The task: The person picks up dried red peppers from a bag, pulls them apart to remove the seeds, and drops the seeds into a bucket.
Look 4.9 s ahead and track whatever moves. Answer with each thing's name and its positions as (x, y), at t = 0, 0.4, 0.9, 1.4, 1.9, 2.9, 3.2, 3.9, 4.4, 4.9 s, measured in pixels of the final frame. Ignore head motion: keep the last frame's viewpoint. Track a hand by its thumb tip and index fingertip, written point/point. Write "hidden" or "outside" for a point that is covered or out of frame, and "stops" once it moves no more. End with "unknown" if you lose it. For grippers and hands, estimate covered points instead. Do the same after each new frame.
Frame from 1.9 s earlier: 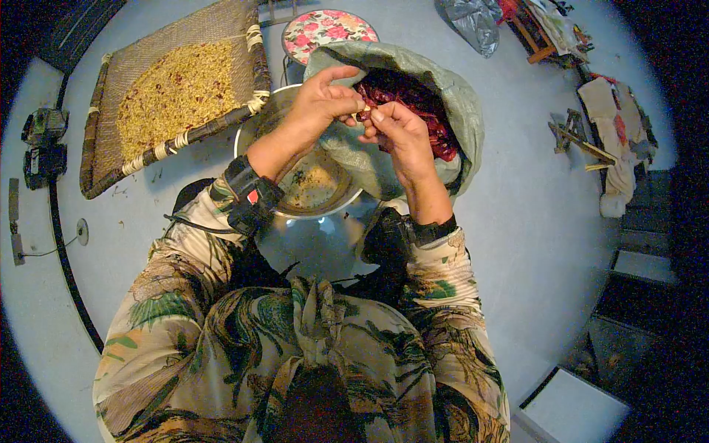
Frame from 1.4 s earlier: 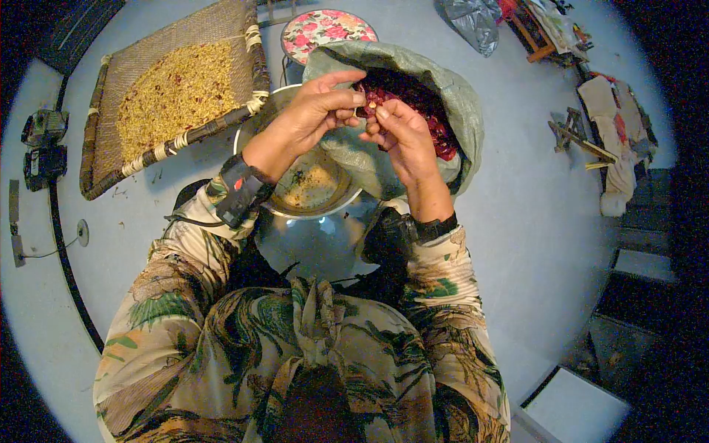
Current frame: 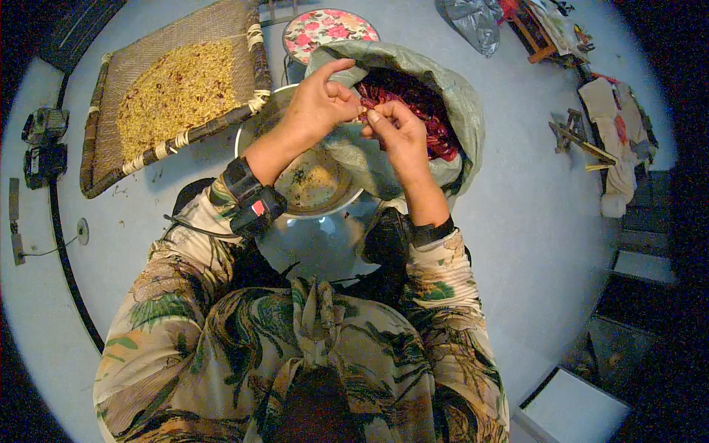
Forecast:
left hand: (360, 108)/(352, 66) (362, 103)/(358, 69) (364, 99)/(364, 76) (361, 97)/(369, 78) (359, 97)/(372, 78) (362, 109)/(353, 67) (362, 108)/(358, 75) (358, 108)/(348, 70) (362, 116)/(356, 75) (359, 113)/(354, 78)
right hand: (369, 114)/(368, 117) (378, 108)/(374, 113) (384, 108)/(377, 112) (387, 108)/(378, 110) (390, 108)/(381, 109) (375, 110)/(373, 111) (382, 109)/(375, 111) (372, 113)/(375, 110) (370, 118)/(374, 120) (371, 109)/(371, 110)

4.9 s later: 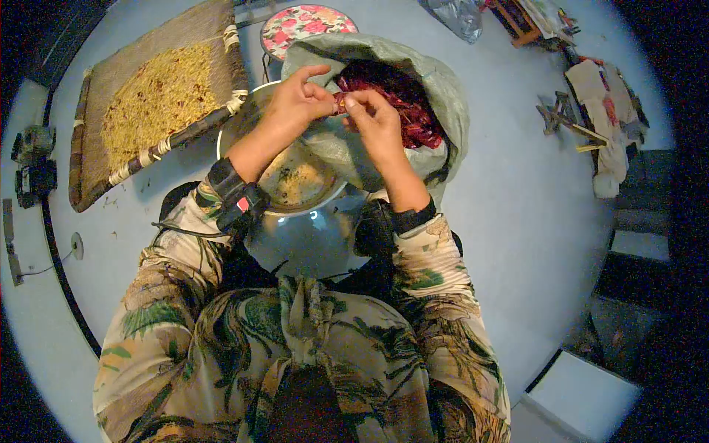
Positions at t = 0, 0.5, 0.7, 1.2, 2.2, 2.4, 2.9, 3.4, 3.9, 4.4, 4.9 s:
dried red pepper: (341, 104) (340, 101) (373, 101) hidden hidden hidden hidden hidden hidden hidden hidden
dried red pepper: hidden hidden hidden hidden (383, 98) (374, 95) (368, 91) (366, 93) (348, 103) (333, 91) (331, 98)
left hand: (335, 106)/(328, 70) (323, 90)/(317, 63) (326, 90)/(319, 67) (325, 91)/(325, 72) (329, 98)/(328, 80) (332, 101)/(333, 85) (335, 104)/(336, 89) (340, 106)/(344, 90) (347, 108)/(350, 94) (328, 91)/(322, 77) (330, 93)/(326, 75)
right hand: (347, 101)/(347, 101) (359, 96)/(351, 101) (381, 89)/(375, 92) (405, 88)/(402, 86) (388, 87)/(386, 98) (389, 76)/(381, 87) (386, 73)/(375, 83) (377, 75)/(359, 83) (350, 87)/(336, 97) (340, 86)/(338, 88) (334, 94)/(334, 95)

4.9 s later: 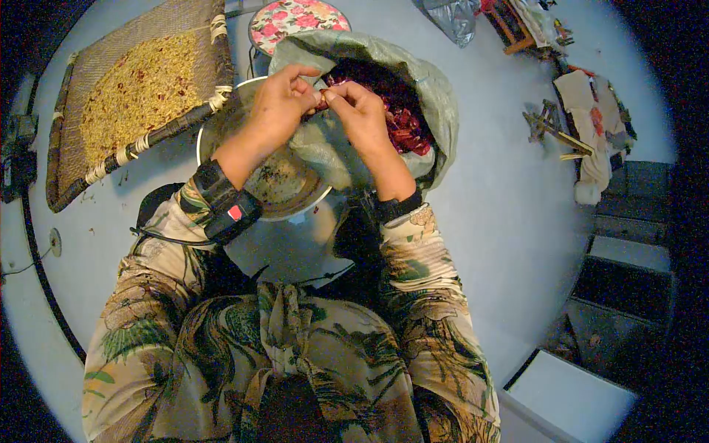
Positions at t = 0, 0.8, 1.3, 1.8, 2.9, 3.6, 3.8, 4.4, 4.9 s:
dried red pepper: hidden hidden hidden hidden hidden hidden hidden (377, 81) (355, 77)
left hand: (322, 96)/(318, 75) (315, 88)/(312, 65) (315, 84)/(311, 60) (316, 92)/(315, 58) (318, 102)/(313, 63) (315, 86)/(315, 62) (311, 86)/(311, 62) (320, 77)/(319, 57) (337, 84)/(333, 55)
right hand: (325, 96)/(325, 96) (328, 92)/(331, 95) (333, 89)/(328, 92) (332, 91)/(334, 90) (327, 97)/(330, 98) (373, 89)/(374, 83) (383, 88)/(385, 81) (372, 84)/(379, 77) (342, 86)/(344, 77)

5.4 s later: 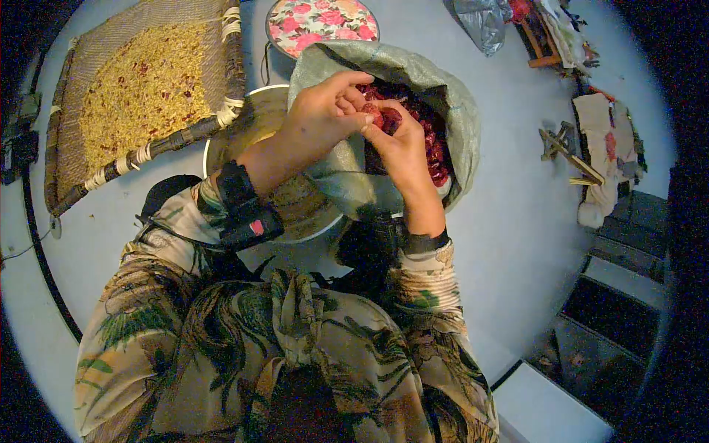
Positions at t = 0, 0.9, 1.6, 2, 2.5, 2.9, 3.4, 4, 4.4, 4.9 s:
dried red pepper: (379, 115) (401, 115) (380, 113) (378, 112) (373, 108) hidden hidden hidden hidden hidden
dried red pepper: hidden hidden hidden hidden hidden hidden hidden (393, 102) (393, 103) (377, 103)
left hand: (369, 120)/(370, 83) (368, 115)/(373, 80) (369, 116)/(371, 83) (371, 112)/(372, 80) (355, 121)/(359, 92) (350, 109)/(357, 96) (349, 113)/(357, 96) (355, 119)/(358, 104) (370, 127)/(373, 96) (373, 113)/(372, 91)
right hand: (361, 123)/(367, 110) (420, 104)/(405, 96) (399, 97)/(370, 100) (397, 98)/(368, 109) (392, 107)/(397, 105) (399, 103)/(398, 96) (400, 110)/(400, 101) (395, 105)/(399, 115) (418, 98)/(396, 101) (391, 100)/(374, 107)

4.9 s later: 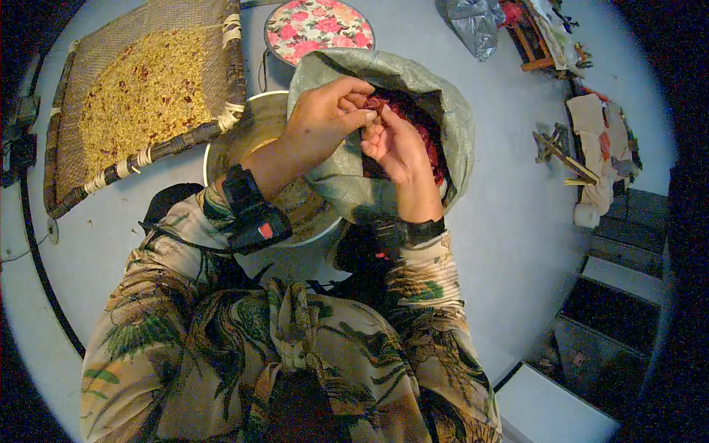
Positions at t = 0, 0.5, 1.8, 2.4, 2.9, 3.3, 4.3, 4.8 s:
dried red pepper: (374, 107) (364, 103) (368, 106) (368, 108) (365, 103) (366, 112) (361, 113) (389, 114)
left hand: (371, 117)/(369, 95) (354, 109)/(355, 88) (357, 109)/(364, 84) (360, 108)/(367, 78) (359, 114)/(363, 84) (358, 117)/(367, 81) (353, 112)/(352, 71) (357, 113)/(349, 76)
right hand: (387, 105)/(371, 112) (372, 106)/(364, 119) (372, 110)/(366, 118) (374, 110)/(369, 118) (370, 117)/(370, 121) (367, 120)/(374, 123) (363, 125)/(372, 126) (396, 115)/(401, 121)

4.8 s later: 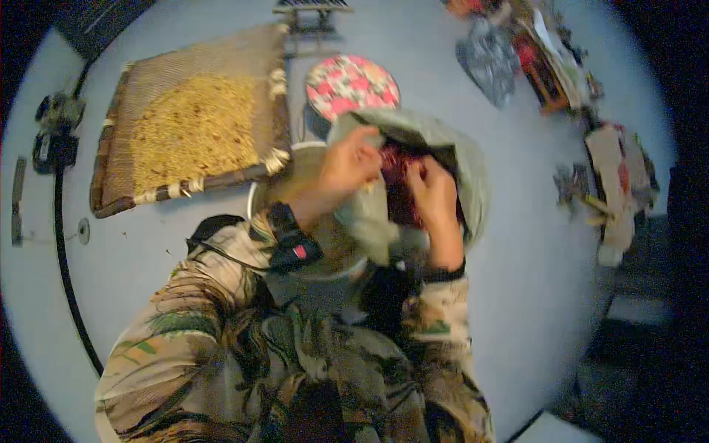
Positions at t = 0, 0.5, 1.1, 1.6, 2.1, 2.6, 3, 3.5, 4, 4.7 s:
green woven sack of dried peppers: (408, 184) (408, 184) (408, 184) (408, 184) (408, 184) (408, 184) (406, 182) (416, 174) (411, 168) (407, 167)
left hand: (381, 165)/(376, 133) (380, 168)/(384, 144) (370, 183)/(376, 167) (366, 179)/(369, 163) (360, 181)/(366, 166) (362, 175)/(367, 161) (362, 169)/(367, 157) (369, 161)/(375, 138) (362, 158)/(371, 137) (361, 160)/(369, 139)
right hand: (413, 166)/(418, 171) (429, 177)/(434, 176) (411, 173)/(417, 170) (369, 186)/(370, 167) (384, 175)/(394, 168) (416, 171)/(417, 169) (423, 145)/(424, 138) (427, 131)/(432, 120) (431, 126)/(435, 123) (411, 129)/(416, 119)

